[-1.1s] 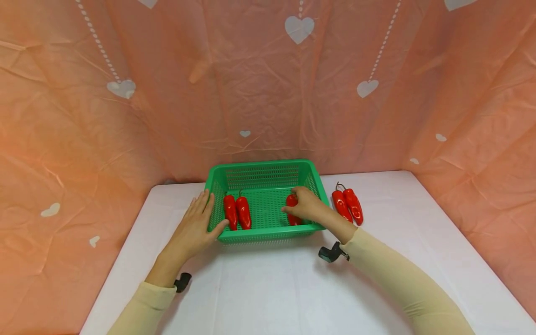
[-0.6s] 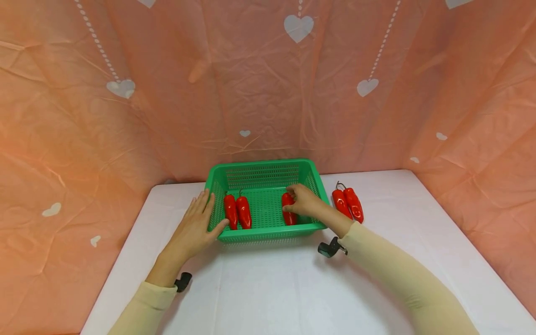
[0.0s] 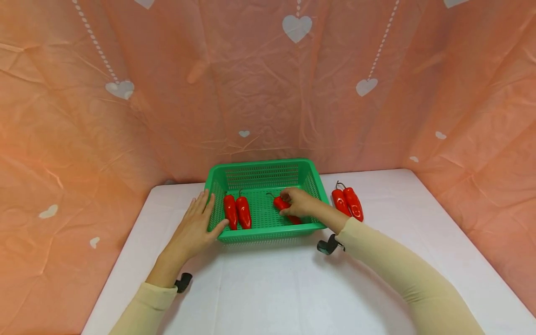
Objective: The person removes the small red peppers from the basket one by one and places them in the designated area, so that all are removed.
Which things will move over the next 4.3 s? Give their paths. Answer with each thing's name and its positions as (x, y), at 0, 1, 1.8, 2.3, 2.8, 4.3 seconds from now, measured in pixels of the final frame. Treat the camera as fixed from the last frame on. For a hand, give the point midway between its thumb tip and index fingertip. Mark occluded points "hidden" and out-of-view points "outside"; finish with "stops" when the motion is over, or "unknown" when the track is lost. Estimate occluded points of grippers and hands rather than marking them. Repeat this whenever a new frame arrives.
small red pepper: (286, 209) (283, 211) (278, 207) (280, 202) (289, 188) (345, 184)
right hand: (277, 204) (275, 210) (268, 205) (271, 197) (282, 182) (342, 176)

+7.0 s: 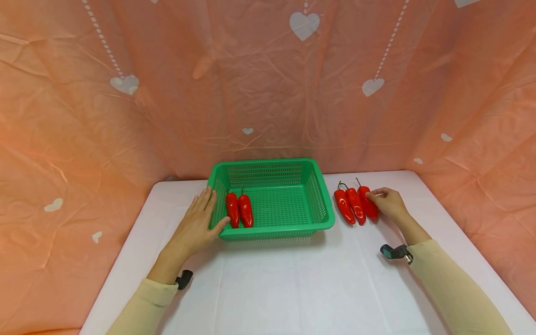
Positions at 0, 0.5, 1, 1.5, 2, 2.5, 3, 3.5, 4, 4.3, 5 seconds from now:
right hand: (368, 194) (371, 194) (375, 186) (357, 176) (329, 173) (297, 179) (273, 189) (257, 191) (247, 193) (244, 194) (244, 200)

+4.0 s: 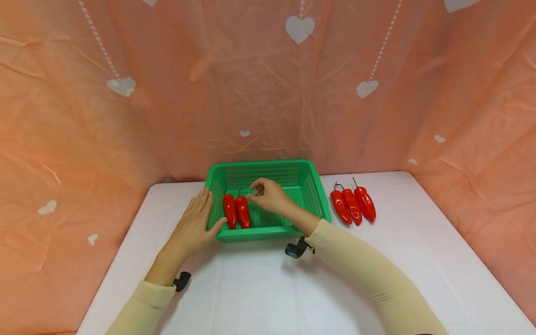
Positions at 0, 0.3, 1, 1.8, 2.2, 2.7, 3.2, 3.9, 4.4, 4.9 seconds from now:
small red pepper: (243, 211) (243, 211) (243, 211) (242, 212) (242, 212) (242, 212) (243, 211) (246, 203) (255, 189) (277, 181)
right hand: (245, 194) (242, 195) (242, 201) (240, 206) (242, 210) (242, 211) (241, 211) (243, 200) (253, 187) (276, 178)

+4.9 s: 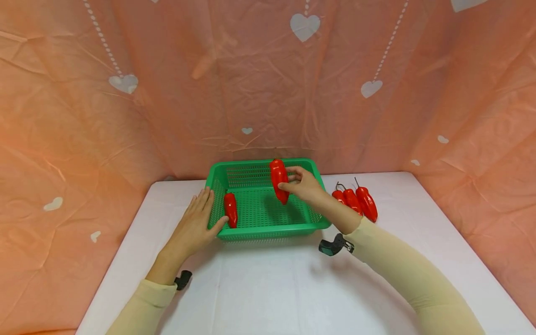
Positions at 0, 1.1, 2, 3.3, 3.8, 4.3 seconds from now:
small red pepper: (280, 181) (345, 180) (382, 194) (381, 204) stops
right hand: (278, 178) (345, 176) (383, 191) (382, 201) (382, 201) (387, 194)

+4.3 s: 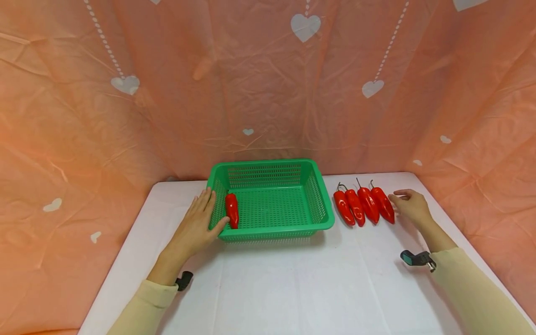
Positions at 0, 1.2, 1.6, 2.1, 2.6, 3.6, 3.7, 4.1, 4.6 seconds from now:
right hand: (389, 195) (325, 182) (300, 184) (274, 187) (255, 190) (228, 193) (228, 194) (229, 199) (231, 207)

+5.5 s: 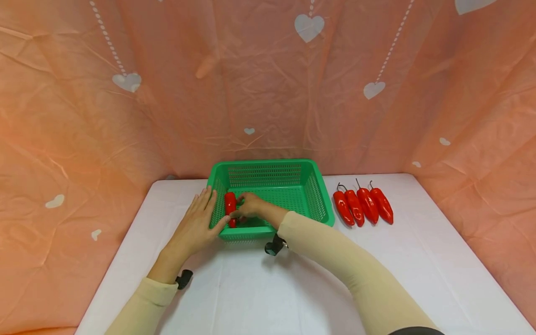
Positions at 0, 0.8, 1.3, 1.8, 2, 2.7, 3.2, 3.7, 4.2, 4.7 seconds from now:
small red pepper: (230, 208) (226, 206) (225, 205) (229, 195) (232, 192) (256, 179) (279, 175) (320, 172) (360, 179) (388, 187)
right hand: (230, 209) (225, 203) (223, 203) (226, 191) (230, 188) (255, 175) (280, 171) (321, 169) (361, 177) (387, 183)

